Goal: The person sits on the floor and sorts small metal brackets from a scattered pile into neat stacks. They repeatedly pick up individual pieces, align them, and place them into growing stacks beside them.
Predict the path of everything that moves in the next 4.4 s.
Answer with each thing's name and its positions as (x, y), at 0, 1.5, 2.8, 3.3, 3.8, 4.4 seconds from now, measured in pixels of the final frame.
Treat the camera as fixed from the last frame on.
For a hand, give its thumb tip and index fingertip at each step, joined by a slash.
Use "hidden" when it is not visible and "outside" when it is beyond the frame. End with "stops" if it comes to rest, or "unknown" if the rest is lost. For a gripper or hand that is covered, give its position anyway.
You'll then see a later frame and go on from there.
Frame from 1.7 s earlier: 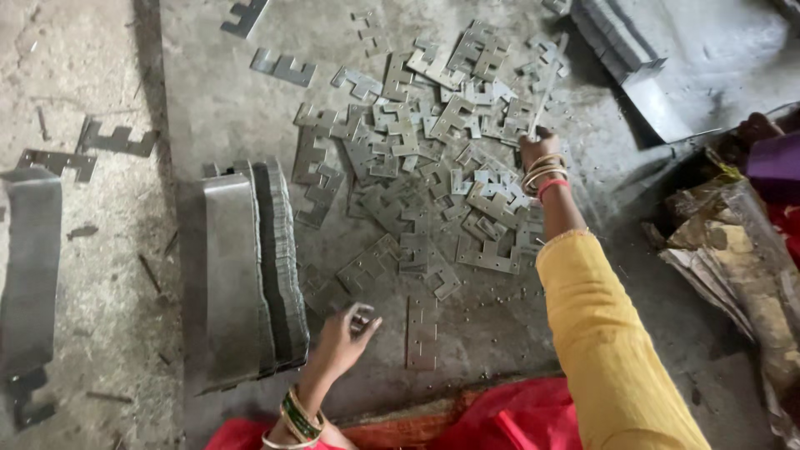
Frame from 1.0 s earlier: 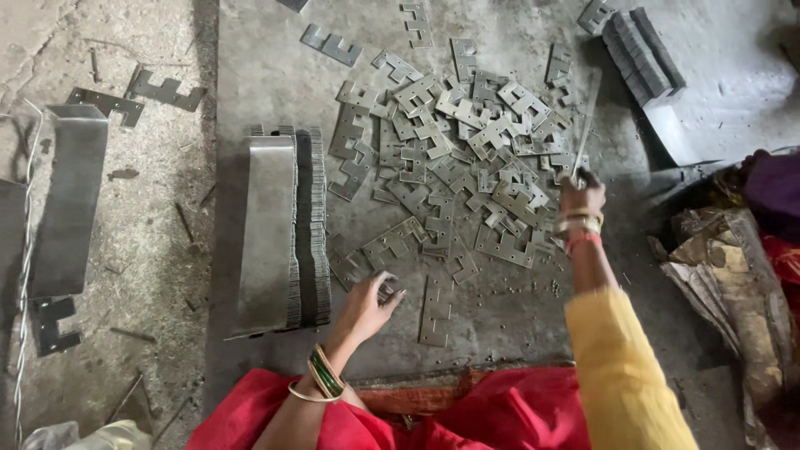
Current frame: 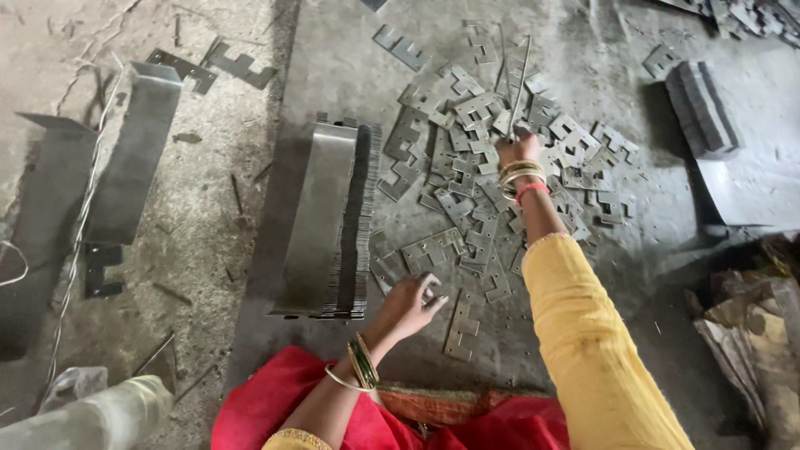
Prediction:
bent metal wire rods: (515, 87) (397, 35) (480, 261) (538, 312) (640, 342) (616, 175)
left hand: (447, 298)/(436, 285) (446, 294)/(434, 281) (378, 247)/(371, 230) (350, 229)/(336, 215) (398, 234)/(396, 226) (427, 310)/(417, 291)
right hand: (502, 141)/(508, 135) (417, 87)/(422, 72) (530, 326)/(529, 299) (590, 370)/(579, 340) (720, 418)/(703, 375) (614, 229)/(626, 220)

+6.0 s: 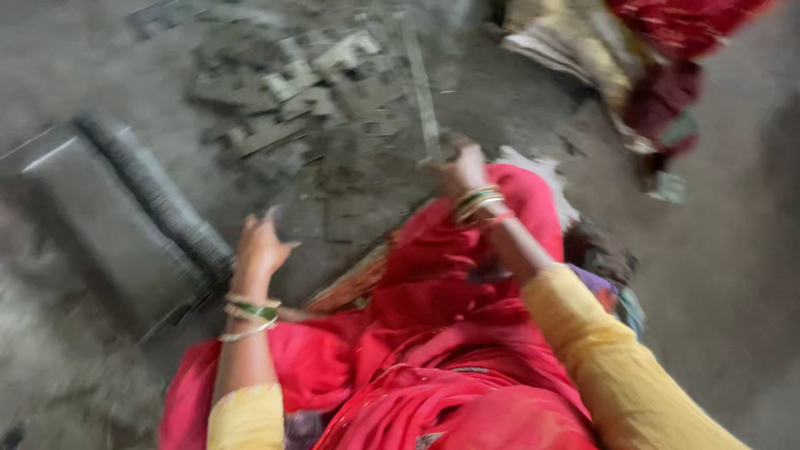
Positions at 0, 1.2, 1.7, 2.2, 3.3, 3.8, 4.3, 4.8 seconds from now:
bent metal wire rods: (419, 81) (472, 43) (486, 79) (493, 79) stops
small stack of E-shaped metal plates: hidden hidden (301, 219) (350, 217) (334, 218) (345, 209) (344, 212) (326, 207)
left hand: (299, 243)/(272, 206) (274, 222)/(259, 215) (285, 212)/(265, 212) (330, 217)/(317, 210) (287, 192)/(270, 194) outside (272, 184)/(243, 163) (349, 205)/(345, 197)
right hand: (420, 161)/(437, 136) (502, 134)/(510, 97) (455, 148)/(461, 132) (366, 212)/(358, 207) (364, 214)/(362, 210) (370, 207)/(368, 202) (367, 216)/(364, 208) (333, 170)/(303, 176)

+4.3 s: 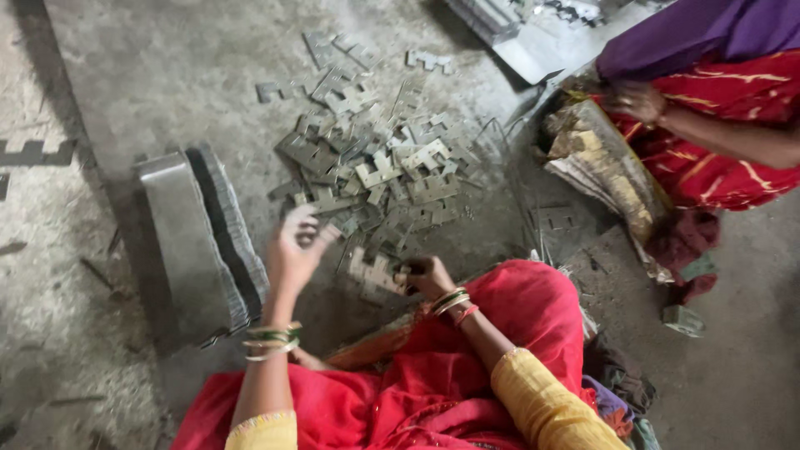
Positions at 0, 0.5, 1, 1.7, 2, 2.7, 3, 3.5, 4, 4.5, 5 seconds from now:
small stack of E-shaped metal plates: (379, 271) (369, 261) (294, 239) (310, 238) (313, 242) (304, 234) (299, 232) (300, 234) (311, 232) (296, 221) (324, 241)
left hand: (333, 233)/(314, 212) (389, 264)/(385, 257) (295, 228)/(280, 219) (311, 224)/(304, 219) (315, 228)/(293, 228) (310, 229)/(304, 218) (306, 231)/(296, 215) (304, 225)/(294, 209) (313, 226)/(292, 208) (301, 217)/(266, 199) (315, 232)/(293, 219)
right hand: (399, 279)/(397, 272) (383, 232)/(357, 232) (414, 153)/(402, 128) (410, 184)/(397, 155) (400, 189)/(385, 168) (377, 199)/(362, 184) (380, 157)/(374, 148) (380, 169)/(373, 159) (385, 176)/(384, 170) (326, 168)/(320, 164) (217, 287)/(143, 278)

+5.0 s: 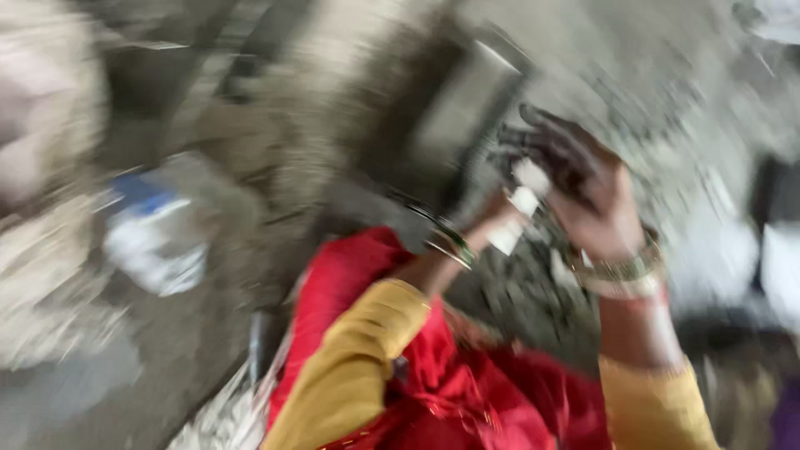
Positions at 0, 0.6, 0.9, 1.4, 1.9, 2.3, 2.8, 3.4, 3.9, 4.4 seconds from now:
small stack of E-shaped metal plates: (515, 219) (519, 217) (518, 218) (540, 224) (526, 227) (524, 233) (522, 226) (538, 224) (523, 229) (527, 223)
left hand: (522, 207)/(523, 181) (537, 220)/(538, 204) (536, 221)/(535, 206) (568, 215)/(561, 200) (549, 230)/(524, 200) (556, 233)/(539, 210) (547, 222)/(520, 207) (556, 224)/(549, 212) (549, 185)/(526, 200) (556, 179)/(532, 188)
right hand: (546, 187)/(543, 121) (574, 281)/(579, 251) (590, 243)/(607, 227) (623, 308)/(621, 269) (632, 300)/(635, 294) (627, 274)/(641, 256) (648, 281)/(648, 275) (574, 324)/(582, 320) (565, 270)/(573, 254) (588, 278)/(592, 260)

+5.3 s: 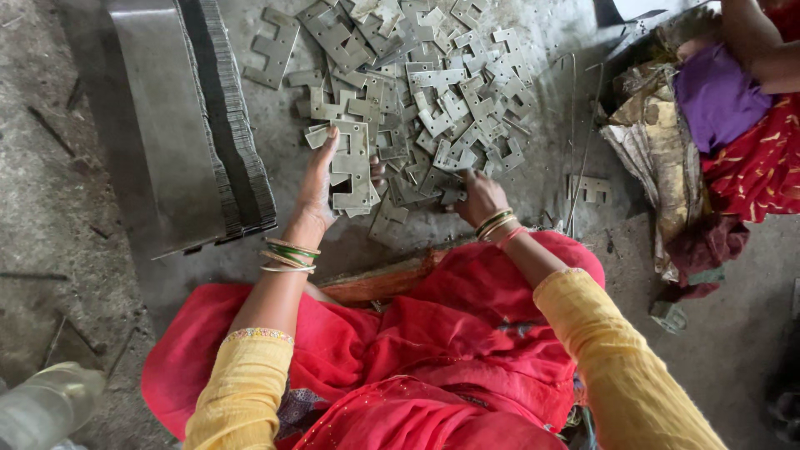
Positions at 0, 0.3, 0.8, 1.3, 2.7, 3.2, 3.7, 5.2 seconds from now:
left hand: (329, 129)/(364, 139) (349, 139)/(363, 140) (349, 146)/(357, 140) (344, 143)/(359, 141) (306, 131)/(363, 140) (332, 138)/(362, 144) (331, 135)/(346, 123) (339, 149)/(345, 143)
right hand: (451, 204)/(462, 174) (450, 191)/(458, 180) (464, 177)/(464, 155) (467, 156)/(447, 133) (437, 223)/(420, 196) (464, 190)/(464, 168) (459, 174)/(446, 149) (444, 146)/(436, 131)

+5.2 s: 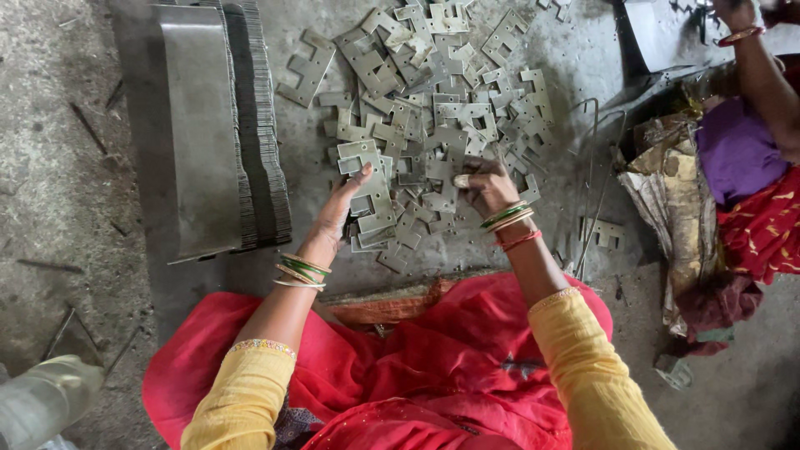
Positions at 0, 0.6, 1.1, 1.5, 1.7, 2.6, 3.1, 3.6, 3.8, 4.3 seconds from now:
small stack of E-shaped metal plates: (369, 195) (363, 209) (371, 203) (371, 201) (379, 199) (368, 201) (368, 207) (377, 212) stops
left hand: (365, 173)/(370, 166) (349, 173)/(360, 164) (331, 162)/(336, 150) (352, 168)/(368, 164) (360, 177)/(362, 163) (350, 170)/(367, 176) (362, 184)/(381, 191) (365, 189)/(376, 187) (361, 184)/(378, 186) (358, 175)/(377, 183)
right hand: (464, 178)/(458, 163) (450, 177)/(427, 153) (470, 176)/(462, 153) (445, 175)/(439, 167) (437, 183)/(430, 170) (485, 185)/(480, 166) (496, 194)/(490, 170) (494, 178)/(478, 154) (492, 168)/(476, 159) (478, 147)/(466, 122)

